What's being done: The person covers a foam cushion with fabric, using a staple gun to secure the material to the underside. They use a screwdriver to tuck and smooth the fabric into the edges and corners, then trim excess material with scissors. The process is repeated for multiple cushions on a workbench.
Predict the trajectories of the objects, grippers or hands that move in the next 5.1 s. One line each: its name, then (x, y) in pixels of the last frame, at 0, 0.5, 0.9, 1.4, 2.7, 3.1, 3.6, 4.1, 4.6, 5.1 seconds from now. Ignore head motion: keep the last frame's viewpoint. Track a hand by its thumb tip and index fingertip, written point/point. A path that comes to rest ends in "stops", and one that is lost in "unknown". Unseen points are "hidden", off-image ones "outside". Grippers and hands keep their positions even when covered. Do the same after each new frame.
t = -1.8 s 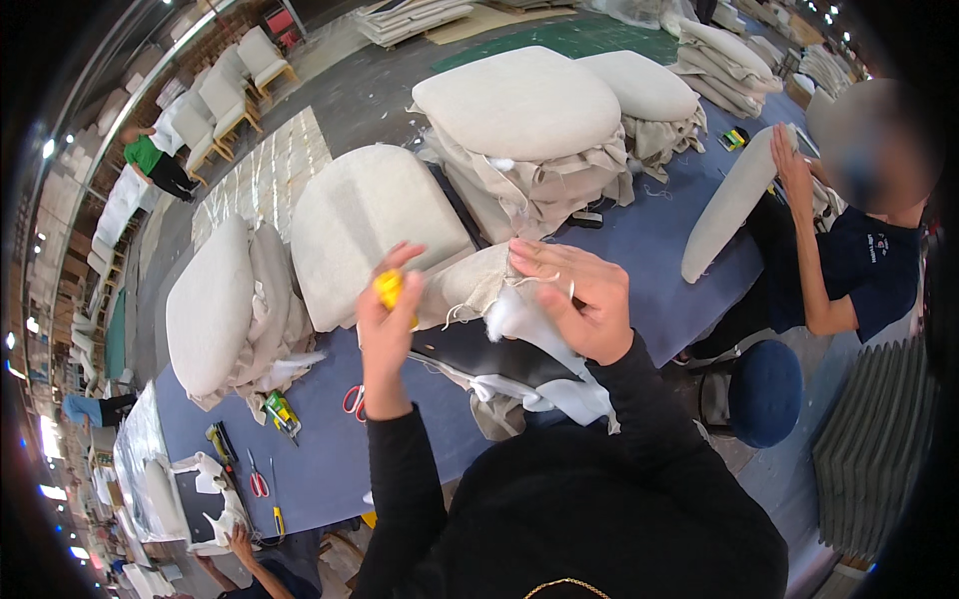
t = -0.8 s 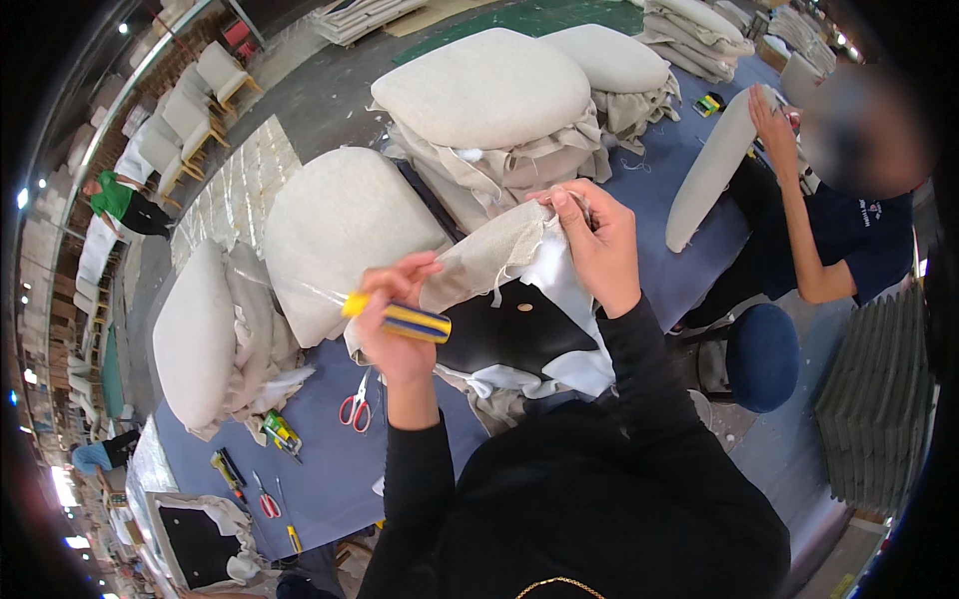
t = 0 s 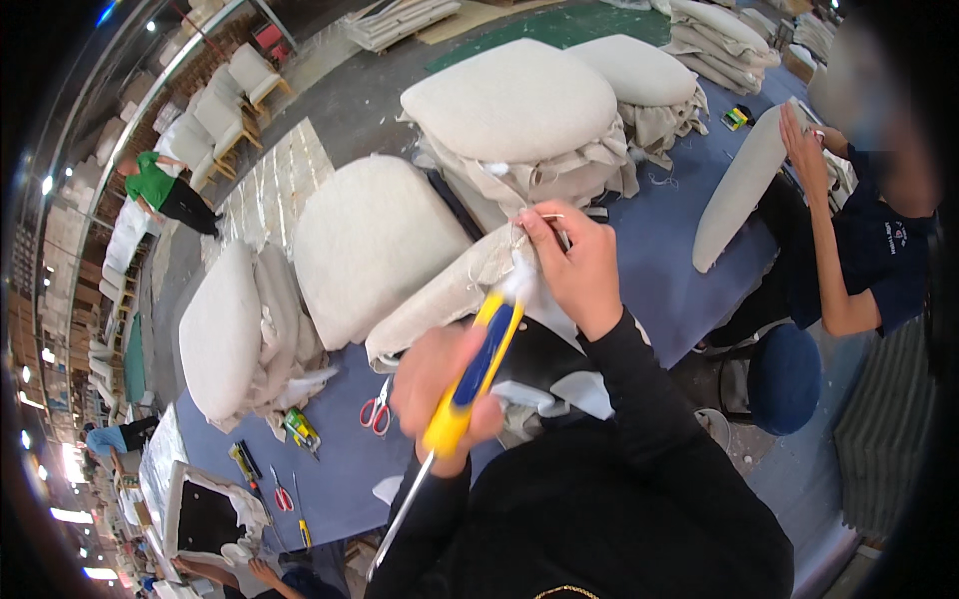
beige fabric-covered seat cushion with black underside: (502, 322) (489, 337) (460, 373) (478, 384) (504, 333) (490, 358) (440, 408) (522, 398) (533, 428) (513, 405)
yellow and blue handled screwdriver: (447, 431) (424, 404) (412, 411) stops
small white batting scrap: hidden hidden (468, 314) (466, 312) (435, 542) hidden hidden hidden hidden hidden
left hand: (494, 337)/(472, 303) (435, 406)/(423, 416) (471, 327)/(447, 314) (456, 318)/(454, 325) (430, 547)/(438, 548) (467, 500)/(469, 504) (480, 394)/(475, 380) (498, 396)/(512, 354) (545, 421)/(561, 389) (462, 454)/(424, 383)
right hand: (525, 214)/(526, 214) (559, 199)/(548, 202) (492, 271)/(486, 247) (489, 289)/(483, 261) (580, 213)/(590, 188) (575, 283)/(587, 253) (521, 377)/(513, 370) (598, 399)/(516, 479) (557, 477)/(526, 477) (480, 471)/(467, 461)

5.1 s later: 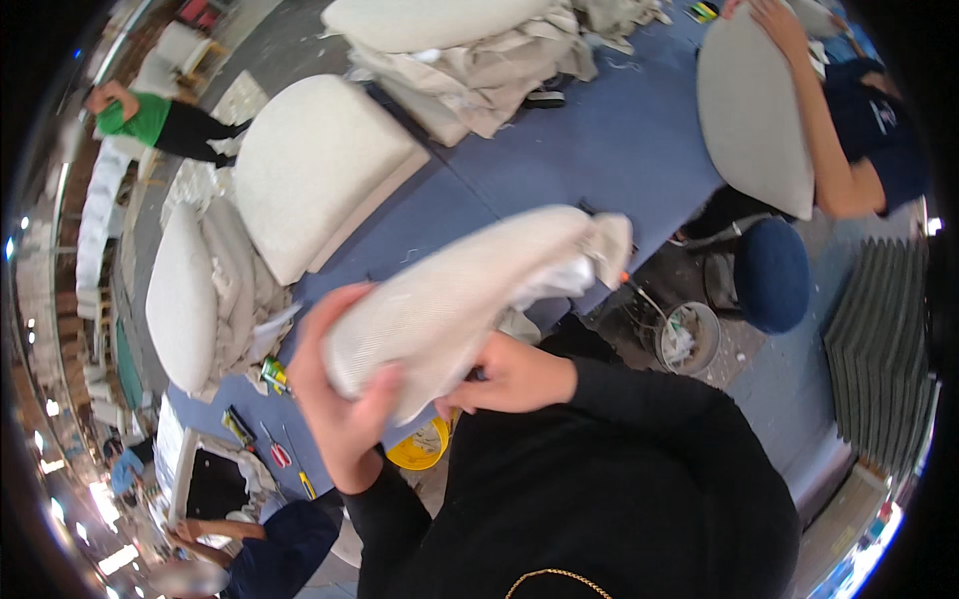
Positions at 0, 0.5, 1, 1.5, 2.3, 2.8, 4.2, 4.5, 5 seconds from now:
beige fabric-covered seat cushion with black underside: (465, 307) (360, 380) (392, 395) (405, 426) (374, 461) (423, 454) (437, 431) (440, 439) (436, 444)
thin dark metal pick tool: (372, 329) (372, 329) (372, 329) (372, 329) (372, 329) hidden (535, 228) (491, 183) (536, 247)
left hand: (405, 375)/(356, 297) (267, 505)/(255, 491) (344, 555)/(299, 531) (375, 547)/(331, 497) (356, 558)/(344, 540) (352, 571)/(349, 561) (331, 548)/(294, 516) (340, 556)/(309, 528) (341, 566)/(314, 537)
right hand: (441, 392)/(425, 381) (544, 332)/(534, 318) (549, 325)/(553, 334) (564, 303)/(550, 308) (474, 264)/(491, 263) (385, 316)/(384, 315) (531, 225)/(539, 232) (489, 186)/(490, 185) (529, 235)/(534, 236)

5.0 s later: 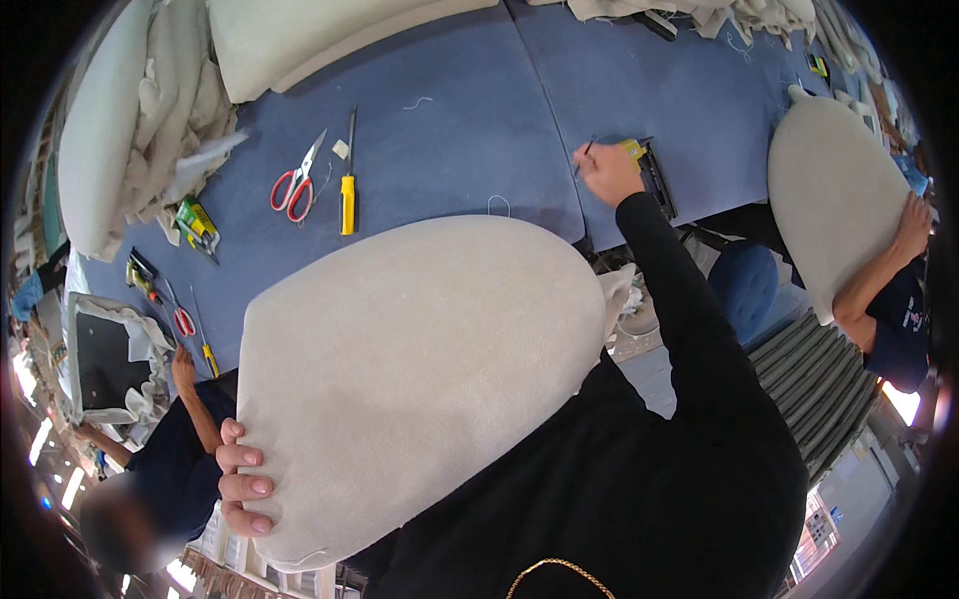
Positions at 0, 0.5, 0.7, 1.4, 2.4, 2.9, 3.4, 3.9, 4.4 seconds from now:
beige fabric-covered seat cushion with black underside: (420, 382) (417, 384) (412, 384) (400, 336) (288, 455) (276, 442) (255, 428) (356, 395) (372, 388)
small cream square piece: (340, 150) (340, 150) (340, 150) (340, 150) (340, 150) (350, 145) (145, 471) outside (449, 593)
left hand: (293, 546)/(262, 525) (279, 542)/(257, 527) (269, 530)/(247, 516) (266, 520)/(194, 436) (337, 522)/(304, 498) (311, 515)/(291, 489) (324, 468)/(223, 410) (485, 458)/(385, 418) (498, 448)/(414, 410)
right hand: (574, 140)/(576, 143) (575, 170)/(572, 167) (594, 269)/(600, 272) (617, 245)/(616, 246) (495, 138)/(495, 128) (358, 135)/(369, 117) (207, 273)/(308, 267) (446, 513)/(546, 528) (487, 493)/(589, 504)

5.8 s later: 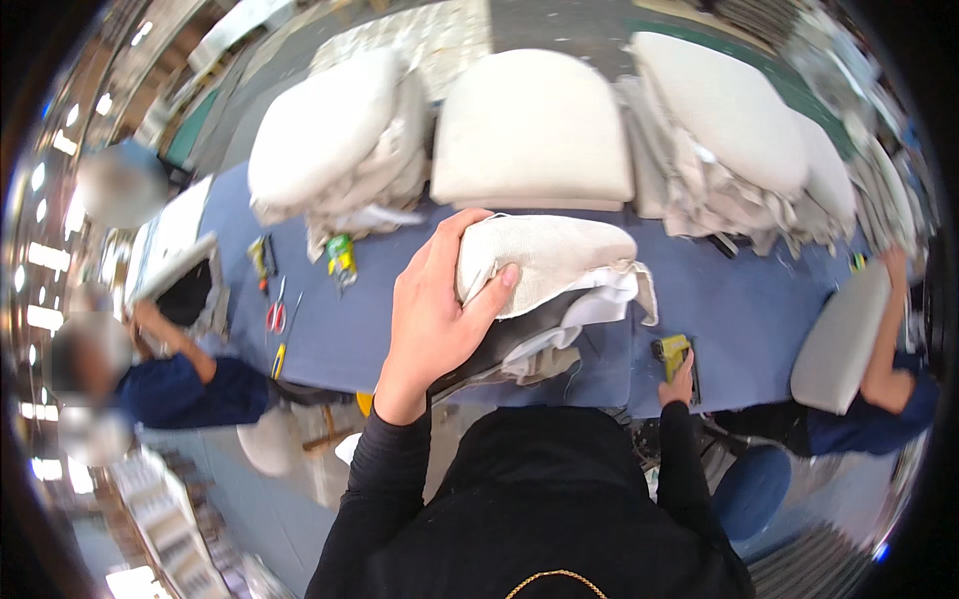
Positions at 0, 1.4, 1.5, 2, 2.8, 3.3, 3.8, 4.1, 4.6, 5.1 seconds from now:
beige fabric-covered seat cushion with black underside: (532, 292) (614, 282) (613, 274) (512, 350) (532, 422) (546, 327) (641, 378) (625, 445) (632, 447) (644, 381)
yellow pneumatic staple gun: (674, 361) (628, 367) (623, 361) (689, 357) (670, 359) (670, 359) (670, 359) (670, 359) (670, 359) hidden
left hand: (510, 266)/(484, 217) (579, 276)/(574, 224) (576, 276)/(569, 222) (491, 384)/(496, 299) (350, 353)/(363, 345) (373, 259)/(405, 245) (550, 308)/(547, 302) (553, 313)/(563, 304) (516, 302)/(514, 300) (475, 319)/(462, 300)
right hand: (671, 381)/(688, 352) (635, 363)/(585, 351) (636, 358)/(583, 348) (679, 371)/(697, 353) (700, 375)/(678, 360) (761, 380)/(756, 352) (737, 436)/(763, 416) (732, 514)/(735, 501) (737, 506)/(733, 498) (749, 422)/(779, 392)

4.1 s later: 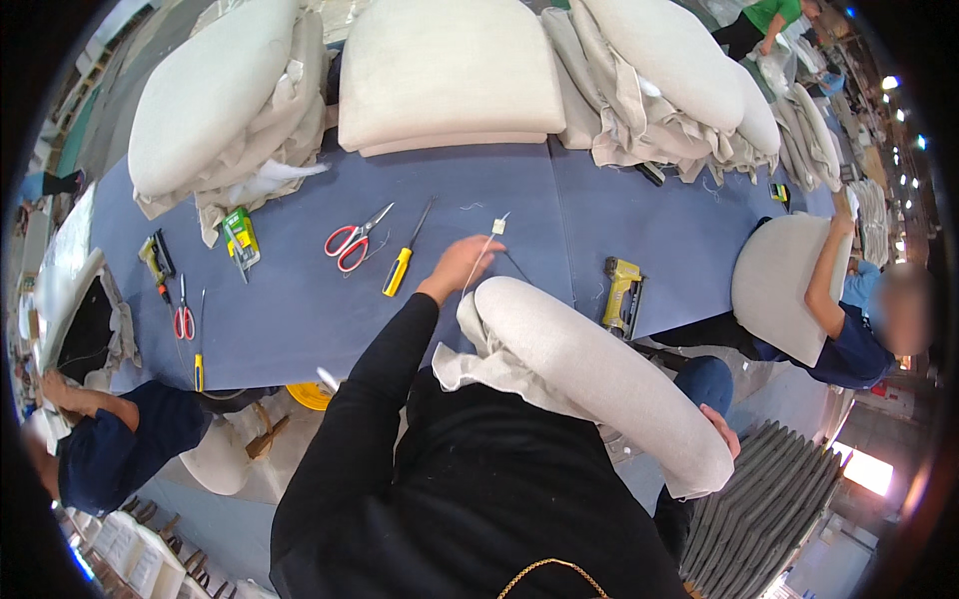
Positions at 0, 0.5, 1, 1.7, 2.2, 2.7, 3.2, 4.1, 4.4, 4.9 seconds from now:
beige fabric-covered seat cushion with black underside: (592, 382) (592, 381) (618, 320) (630, 256) (569, 244) (551, 249) (548, 249) (587, 243) stops
yellow and blue handled screwdriver: (405, 256) (405, 256) (397, 263) (368, 281) (536, 291) (498, 305) (503, 287) (546, 274) (540, 271) (541, 279)
left hand: (487, 255)/(496, 244) (444, 248)/(441, 246) (401, 273)/(383, 254) (364, 286)/(375, 277) (529, 322)/(512, 287) (492, 335)/(476, 299) (502, 320)/(492, 287) (533, 297)/(546, 273) (534, 293)/(537, 263) (532, 305)/(540, 279)
right hand: (711, 432)/(712, 421) (708, 423)/(702, 417) (726, 350)/(748, 321) (699, 220)/(697, 173) (620, 198)/(628, 135) (594, 202)/(604, 132) (599, 206)/(605, 132) (629, 205)/(635, 136) (637, 209)/(630, 146) (643, 202)/(634, 144)

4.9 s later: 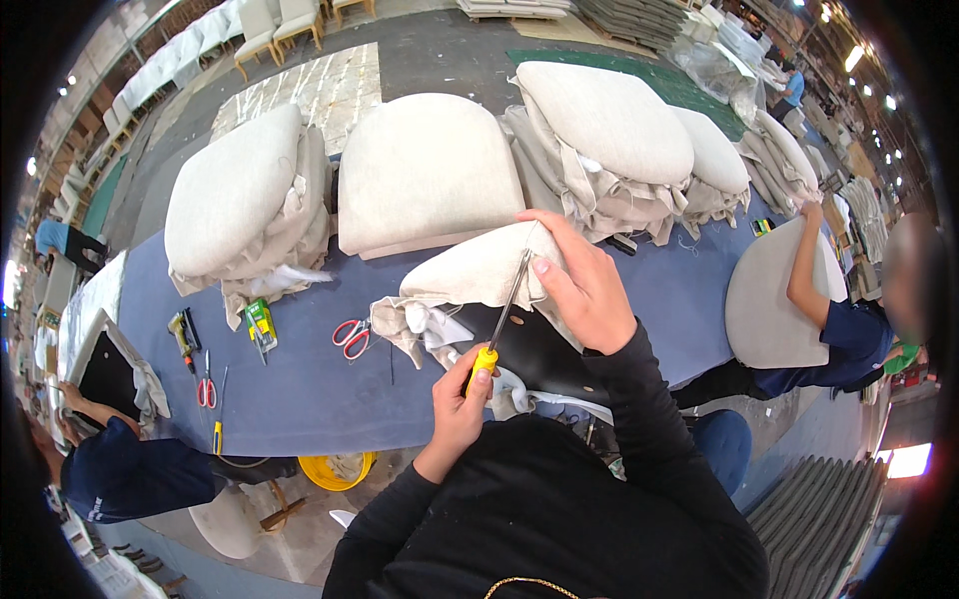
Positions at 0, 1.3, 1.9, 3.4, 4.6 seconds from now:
beige fabric-covered seat cushion with black underside: (502, 310) (541, 333) (525, 356) (450, 322) (510, 326)
yellow and blue handled screwdriver: (490, 347) hidden (376, 369) stops
left hand: (486, 370)/(495, 349) (352, 368)/(349, 370) (440, 385)/(453, 343) (387, 342)/(418, 296) (454, 360)/(481, 287)
right hand: (539, 264)/(530, 219) (592, 339)/(596, 284) (600, 305)/(557, 277) (408, 340)/(402, 320) (478, 397)/(465, 345)

